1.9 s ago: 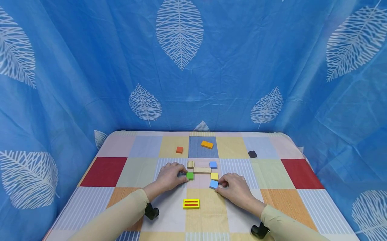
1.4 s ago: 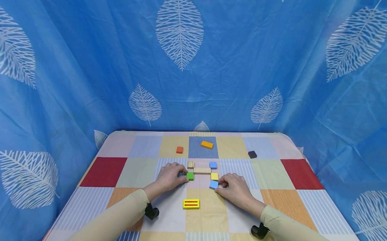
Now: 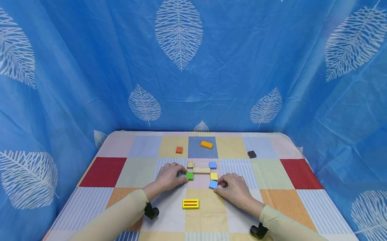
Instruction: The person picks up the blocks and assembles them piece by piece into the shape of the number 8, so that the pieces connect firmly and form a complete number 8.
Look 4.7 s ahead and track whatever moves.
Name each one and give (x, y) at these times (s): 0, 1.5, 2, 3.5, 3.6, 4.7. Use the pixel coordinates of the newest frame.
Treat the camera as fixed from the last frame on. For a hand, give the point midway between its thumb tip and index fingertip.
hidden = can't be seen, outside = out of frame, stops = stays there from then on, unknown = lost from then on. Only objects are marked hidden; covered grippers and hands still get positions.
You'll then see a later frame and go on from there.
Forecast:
dark blue square block: hidden (145, 200) (145, 200) (144, 201) (144, 201) (160, 191)
left hand: (188, 178) (183, 168) (155, 181) (143, 205) (143, 205) (157, 195)

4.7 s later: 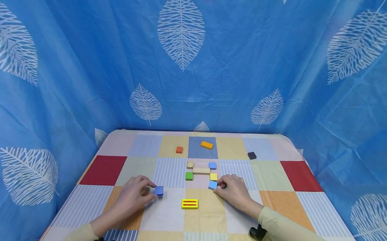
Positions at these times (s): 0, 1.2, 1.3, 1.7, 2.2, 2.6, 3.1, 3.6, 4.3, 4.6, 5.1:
dark blue square block: (159, 191) (190, 186) stops
left hand: (157, 194) (188, 189) stops

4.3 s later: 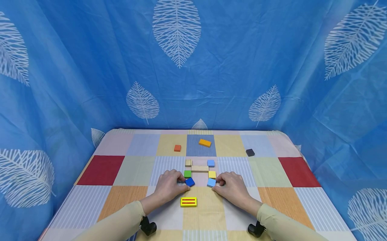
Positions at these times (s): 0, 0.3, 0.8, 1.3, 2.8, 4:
yellow block with red stripes: (189, 202) (189, 202) (189, 202) (189, 202) (189, 202) (201, 190)
right hand: (216, 187) (216, 187) (217, 185) (207, 193) (196, 204) (209, 194)

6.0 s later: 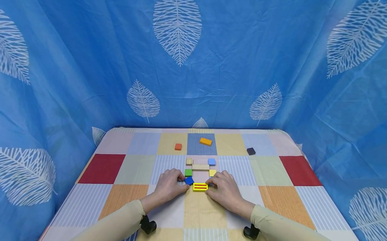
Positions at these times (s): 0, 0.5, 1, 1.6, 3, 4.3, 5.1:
right hand: (206, 190) (206, 190) (206, 190) (206, 189) (218, 185) stops

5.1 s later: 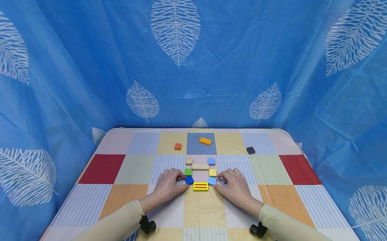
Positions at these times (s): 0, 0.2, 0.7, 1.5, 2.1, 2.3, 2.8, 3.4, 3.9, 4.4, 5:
left hand: (187, 184) (187, 184) (181, 173) (181, 162) (188, 160) stops
right hand: (218, 183) (218, 182) (222, 177) (236, 162) (254, 154) (256, 154) (257, 152) stops

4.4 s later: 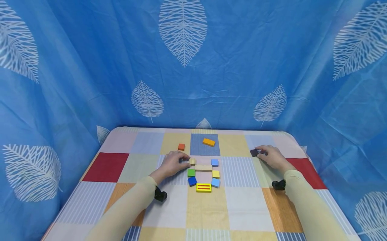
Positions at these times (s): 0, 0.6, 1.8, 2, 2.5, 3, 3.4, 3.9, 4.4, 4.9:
black square block: (254, 153) (254, 153) (224, 154) (220, 153) (216, 154) (215, 154) stops
right hand: (259, 153) (259, 153) (228, 154) (224, 154) (220, 154) stops

